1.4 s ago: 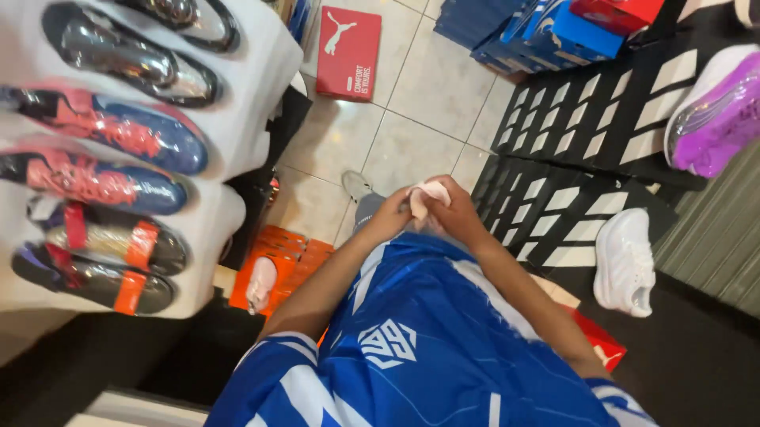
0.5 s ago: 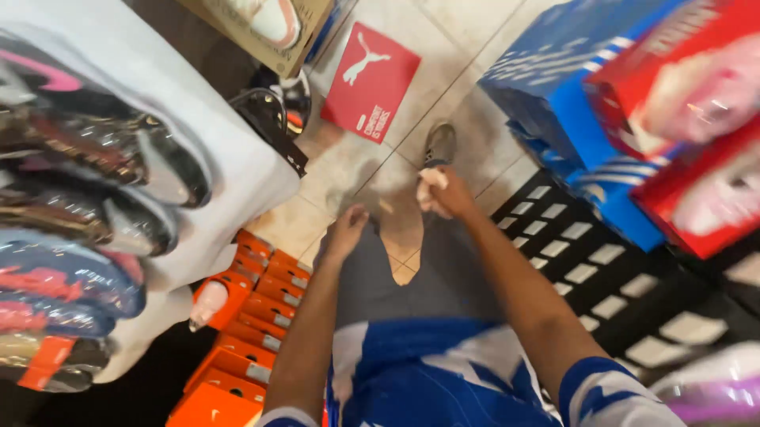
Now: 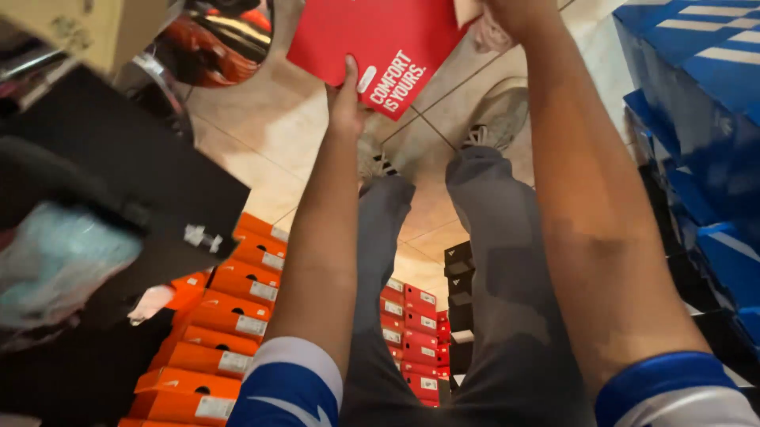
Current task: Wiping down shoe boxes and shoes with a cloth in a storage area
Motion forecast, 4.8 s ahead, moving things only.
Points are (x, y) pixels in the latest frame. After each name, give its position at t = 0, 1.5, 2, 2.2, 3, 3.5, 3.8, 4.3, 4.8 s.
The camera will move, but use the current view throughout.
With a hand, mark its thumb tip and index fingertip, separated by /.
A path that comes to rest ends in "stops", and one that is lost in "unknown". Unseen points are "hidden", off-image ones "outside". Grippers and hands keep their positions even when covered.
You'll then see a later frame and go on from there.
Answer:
pale peach cloth: (481, 21) outside outside outside outside outside outside outside outside
red Puma shoe box: (380, 42) outside outside outside outside outside outside outside outside
left hand: (345, 63)/(341, 58) outside outside outside outside outside outside outside outside
right hand: (491, 83)/(511, 41) outside outside outside outside outside outside outside outside

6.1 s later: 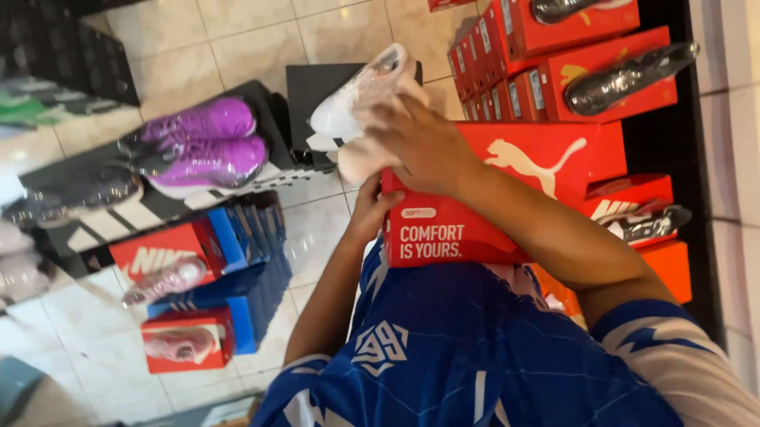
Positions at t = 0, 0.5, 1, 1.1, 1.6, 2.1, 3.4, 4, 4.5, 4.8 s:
pale peach cloth: (374, 136) (636, 99) outside outside outside outside outside outside outside outside
red Puma shoe box: (481, 196) (487, 86) outside outside outside outside outside outside outside outside
left hand: (401, 198)/(392, 169) (393, 111)/(389, 103) outside outside outside outside outside outside outside outside
right hand: (400, 163)/(375, 133) (641, 91)/(634, 82) outside outside outside outside outside outside outside outside

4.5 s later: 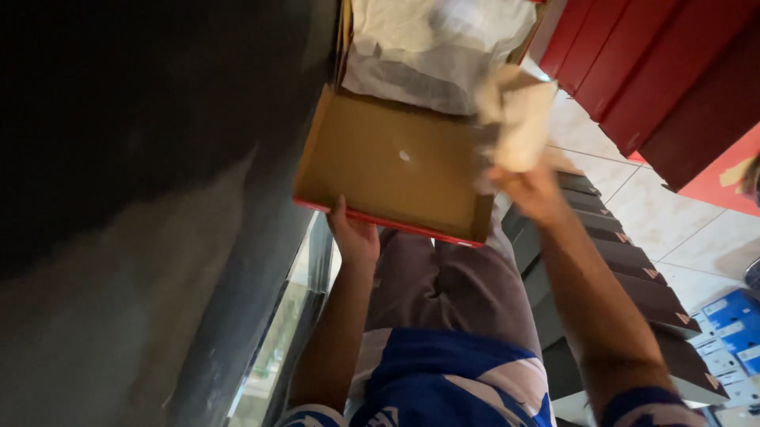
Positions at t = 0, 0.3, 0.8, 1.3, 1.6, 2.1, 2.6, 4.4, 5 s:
pale peach cloth: (517, 119) (370, 136) (379, 149) (395, 169) (461, 135) (653, 101) (475, 135) (504, 143) (615, 299)
red Puma shoe box: (416, 107) (432, 111) (451, 118) (438, 119) (427, 114) (431, 64) (392, 62) (386, 41) (409, 39)
left hand: (337, 196)/(335, 189) (351, 201)/(361, 187) (362, 209)/(377, 191) (344, 213)/(362, 190) (332, 205)/(350, 184) (460, 92)/(447, 45) (432, 90)/(406, 38) (432, 73)/(426, 41) (637, 244)/(649, 236)
right hand: (496, 179)/(493, 176) (362, 183)/(351, 143) (392, 194)/(392, 177) (412, 194)/(403, 178) (441, 166)/(441, 158) (630, 110)/(629, 111) (459, 122)/(480, 100) (506, 140)/(508, 133) (612, 307)/(622, 301)

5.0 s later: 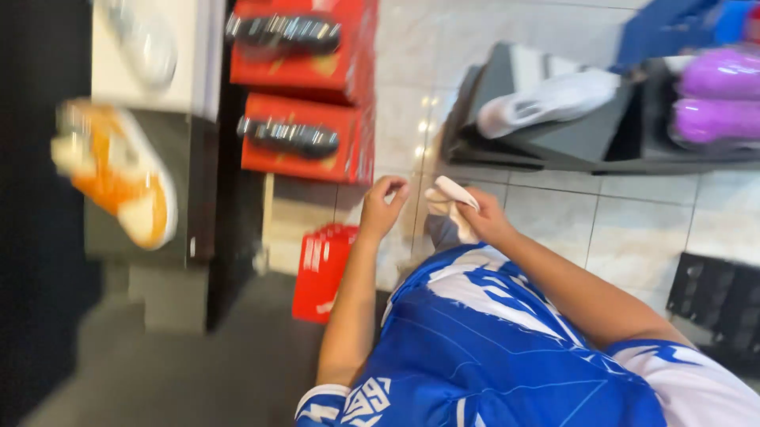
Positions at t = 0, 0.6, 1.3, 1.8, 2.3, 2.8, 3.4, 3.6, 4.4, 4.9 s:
pale peach cloth: (451, 204) (554, 59) (560, 24) outside outside outside outside outside outside outside
small pink sneaker: hidden hidden hidden hidden (749, 55) (749, 55) (751, 40) outside outside outside
left hand: (410, 192)/(407, 185) (547, 70)/(548, 50) (546, 14)/outside outside outside outside outside outside outside outside
right hand: (458, 206)/(454, 200) (538, 92)/(573, 52) (540, 28)/(574, 30) outside outside outside outside outside outside outside

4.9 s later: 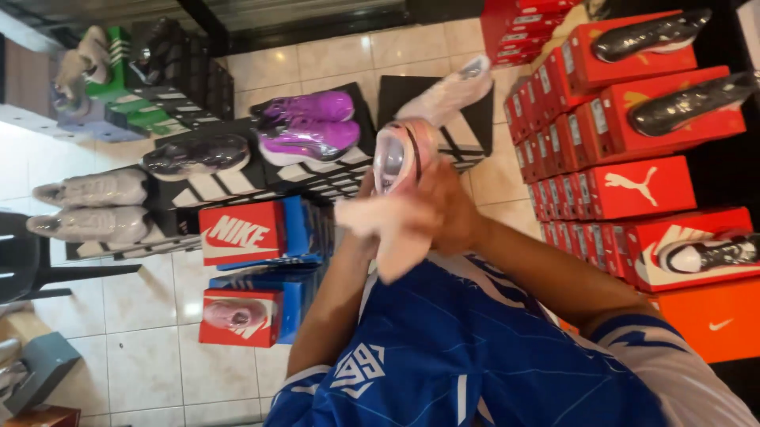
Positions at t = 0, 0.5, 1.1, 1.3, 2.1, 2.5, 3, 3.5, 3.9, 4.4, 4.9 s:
pale peach cloth: (392, 228) (532, 123) (555, 27) (540, 38) (528, 78) (696, 127) (670, 212) (711, 133) (722, 134) (611, 173) (445, 218)
small pink sneaker: (404, 160) (475, 84) (476, 117) (488, 93) (513, 105) (577, 165) (637, 98) (646, 87) stops
left hand: (367, 187)/(375, 155) (474, 135)/(466, 113) (466, 92)/(468, 57) (464, 59)/(476, 32) (495, 134)/(509, 145) (601, 147)/(595, 153) (648, 103)/(663, 74) (663, 83)/(657, 71) (689, 83)/(693, 78) (561, 173)/(562, 161) (397, 258)/(393, 249)
right hand: (426, 240)/(400, 225) (534, 179)/(524, 142) (551, 58)/(548, 39) (500, 106)/(523, 87) (529, 139)/(515, 107) (660, 175)/(705, 154) (670, 221)/(676, 206) (703, 142)/(718, 133) (714, 143)/(727, 135) (623, 184)/(618, 172) (461, 223)/(449, 209)

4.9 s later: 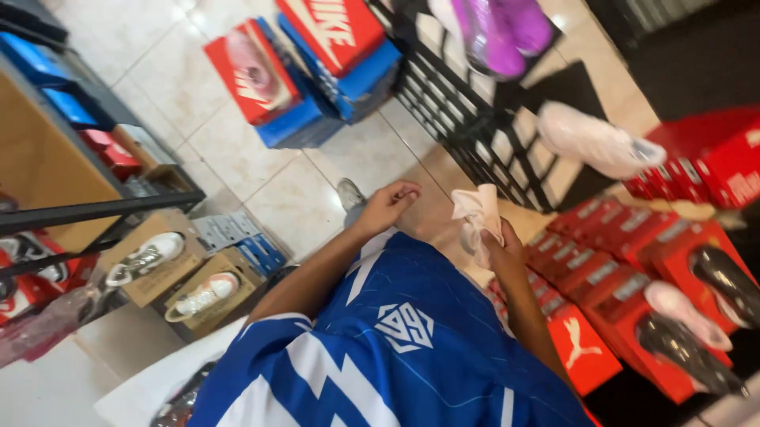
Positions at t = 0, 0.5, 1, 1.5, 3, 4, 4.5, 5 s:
pale peach cloth: (477, 217) (399, 106) (405, 21) (383, 30) (351, 70) (567, 141) (592, 54) (593, 134)
red Nike shoe box: (332, 26) (332, 26) (326, 21) (321, 49) (321, 138) (561, 168) (481, 133) (490, 129)
left hand: (415, 196)/(421, 187) (349, 92)/(343, 90) (339, 39)/(320, 58) (330, 69)/(310, 80) (301, 170)/(293, 128) (498, 182)/(500, 146) (424, 114)/(443, 123) (428, 108)/(442, 123)
right hand: (482, 235)/(488, 216) (405, 114)/(408, 101) (416, 33)/(412, 21) (390, 38)/(385, 27) (352, 67)/(355, 65) (528, 175)/(533, 151) (566, 125)/(562, 98) (560, 158)/(562, 148)

